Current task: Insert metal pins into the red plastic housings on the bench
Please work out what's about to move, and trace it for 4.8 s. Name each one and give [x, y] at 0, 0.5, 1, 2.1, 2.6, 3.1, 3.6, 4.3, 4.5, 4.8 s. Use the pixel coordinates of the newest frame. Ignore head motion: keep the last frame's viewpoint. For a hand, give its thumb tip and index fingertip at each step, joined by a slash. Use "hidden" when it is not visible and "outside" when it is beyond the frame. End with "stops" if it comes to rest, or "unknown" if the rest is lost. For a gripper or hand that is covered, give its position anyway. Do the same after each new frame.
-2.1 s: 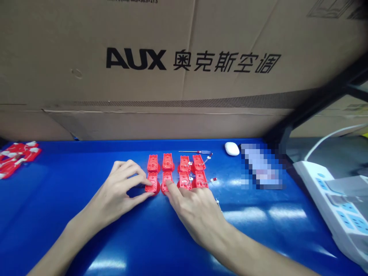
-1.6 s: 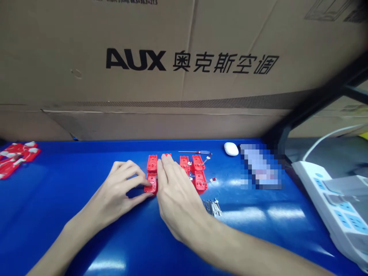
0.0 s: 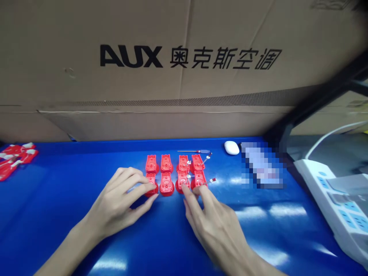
red plastic housing: [183, 182] [183, 190] [178, 218] [172, 218] stops
red plastic housing: [183, 163] [183, 163] [183, 163] [182, 183] [191, 216] stops
metal pin with white tip: [189, 177] [190, 188] [184, 221] [177, 223] [176, 221] [175, 218] stops
metal pin with white tip: [189, 163] [189, 163] [189, 163] hidden [201, 225] [203, 228] stops
left hand: [151, 193]/[156, 191] [154, 198]/[161, 195] [173, 228]/[184, 205] [170, 222]/[177, 205] [169, 220]/[175, 203] [172, 223]/[177, 205] [174, 224]/[180, 205] stops
right hand: [194, 202]/[185, 186] [196, 209]/[185, 195] [190, 240]/[176, 221] [198, 207]/[183, 185] [206, 244]/[192, 223] unknown

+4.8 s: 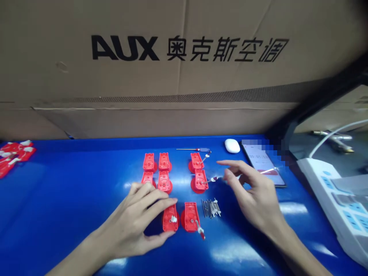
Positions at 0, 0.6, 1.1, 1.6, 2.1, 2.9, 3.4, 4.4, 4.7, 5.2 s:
red plastic housing: [190, 216] [190, 216] [190, 216] [190, 216] [190, 216] [192, 219] [190, 222] [191, 224] [191, 223] [190, 220]
metal pin with white tip: [174, 219] [174, 221] [174, 219] [173, 220] [175, 223] [175, 220] [174, 228] [175, 231] [177, 227] [175, 227]
metal pin with white tip: [200, 230] [200, 230] [200, 230] [200, 230] [200, 230] [204, 227] [199, 240] [205, 241] stops
left hand: [170, 223]/[177, 204] [170, 224]/[177, 204] [170, 224]/[177, 203] [170, 224]/[176, 204] [170, 223]/[176, 203] [174, 234]/[183, 202] [181, 245]/[183, 201] [187, 244]/[189, 207] [188, 246]/[189, 208] [186, 235]/[190, 208]
right hand: [229, 172]/[220, 167] [220, 177]/[201, 164] [216, 179]/[200, 165] [213, 180]/[200, 164] [238, 181]/[224, 171] [197, 234]/[190, 206] [193, 244]/[189, 209] [204, 247]/[198, 240] [204, 245]/[197, 238] [204, 240]/[197, 237]

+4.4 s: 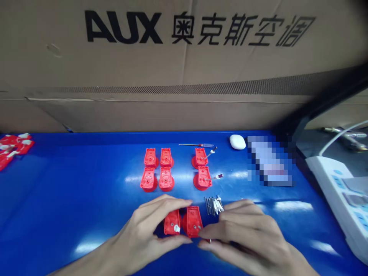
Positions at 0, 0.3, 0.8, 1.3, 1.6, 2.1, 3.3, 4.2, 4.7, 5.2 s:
red plastic housing: [173, 222] [173, 222] [173, 221] [173, 221] [173, 221] [171, 222] [171, 220] [170, 219] [168, 212] hidden
red plastic housing: [194, 222] [194, 221] [193, 218] [194, 218] [192, 216] [194, 223] [191, 208] stops
metal pin with white tip: [177, 228] [179, 224] [177, 224] [177, 225] [177, 227] [176, 223] [176, 235] [178, 229] [180, 220] [179, 222]
metal pin with white tip: [209, 241] [209, 241] [209, 239] [212, 239] [207, 227] [184, 225] hidden [181, 231] [187, 221] hidden
left hand: [190, 241]/[192, 204] [191, 243]/[192, 205] [188, 232]/[193, 205] [190, 233]/[193, 203] [189, 233]/[193, 204] [183, 229]/[190, 204] [188, 236]/[192, 204] [185, 229]/[191, 203] [175, 217]/[181, 218] [176, 220]/[185, 220]
right hand: [208, 245]/[201, 239] [208, 244]/[200, 237] [208, 239]/[200, 235] [209, 242]/[201, 235] [202, 235]/[195, 225] [181, 230]/[173, 223] [189, 235]/[175, 238] [186, 237]/[175, 231] [186, 229]/[176, 220] [185, 230]/[177, 224]

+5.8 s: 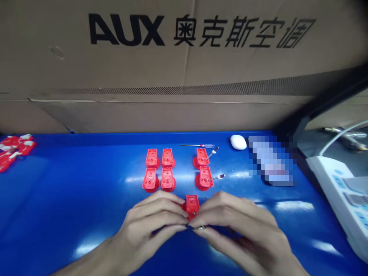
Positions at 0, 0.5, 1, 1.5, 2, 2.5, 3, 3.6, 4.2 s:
metal pin with white tip: [201, 228] [241, 210] hidden hidden hidden hidden hidden hidden hidden
left hand: [181, 226]/[192, 225] [178, 219]/[188, 218] [179, 221]/[187, 217] [180, 221]/[188, 216] stops
right hand: [203, 234]/[193, 227] [243, 213]/[243, 212] [236, 206]/[234, 203] [235, 206]/[232, 204] [234, 205]/[233, 198] [235, 205]/[234, 203] [240, 206]/[239, 202] [239, 213]/[236, 206] [241, 212]/[240, 205]

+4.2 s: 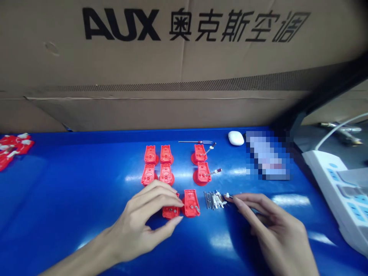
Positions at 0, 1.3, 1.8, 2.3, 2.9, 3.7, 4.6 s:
red plastic housing: [171, 208] [172, 209] [171, 210] [171, 210] [171, 210] [171, 209] [171, 217]
red plastic housing: [191, 203] [191, 203] [191, 203] [191, 203] [191, 203] [190, 203] [190, 211]
left hand: [177, 214]/[187, 208] [177, 219]/[184, 211] [176, 217]/[184, 211] [176, 217]/[185, 209] [177, 221]/[186, 205] [174, 219]/[185, 198] [180, 228]/[188, 201]
right hand: [237, 205]/[237, 199] [229, 199]/[227, 197] [229, 200]/[225, 197] [229, 200]/[224, 195] [232, 199]/[228, 195] [202, 218]/[196, 208] [197, 224]/[192, 222]

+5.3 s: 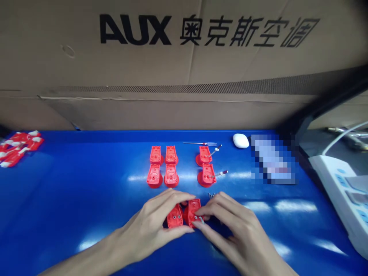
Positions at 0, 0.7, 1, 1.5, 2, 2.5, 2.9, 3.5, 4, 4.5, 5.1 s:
red plastic housing: [194, 212] [195, 215] [195, 215] [195, 214] [194, 214] [194, 213] [194, 214] [194, 213] [193, 214] [193, 208] [188, 203]
left hand: [190, 232]/[195, 200] [189, 235]/[193, 195] [185, 232]/[191, 191] [187, 232]/[190, 192] [191, 239]/[192, 195] [192, 232]/[192, 196] [192, 231]/[191, 193] [192, 230]/[191, 193] [192, 231]/[192, 195] [185, 226]/[191, 195] [188, 227]/[192, 196]
right hand: [200, 224]/[196, 221] [206, 224]/[201, 226] [205, 222]/[203, 225] [205, 223]/[202, 224] [204, 222]/[200, 222] [202, 224]/[200, 224] [208, 228]/[197, 222] [203, 221]/[204, 223] [208, 226]/[199, 225] [180, 225]/[176, 222] [186, 221]/[173, 224]

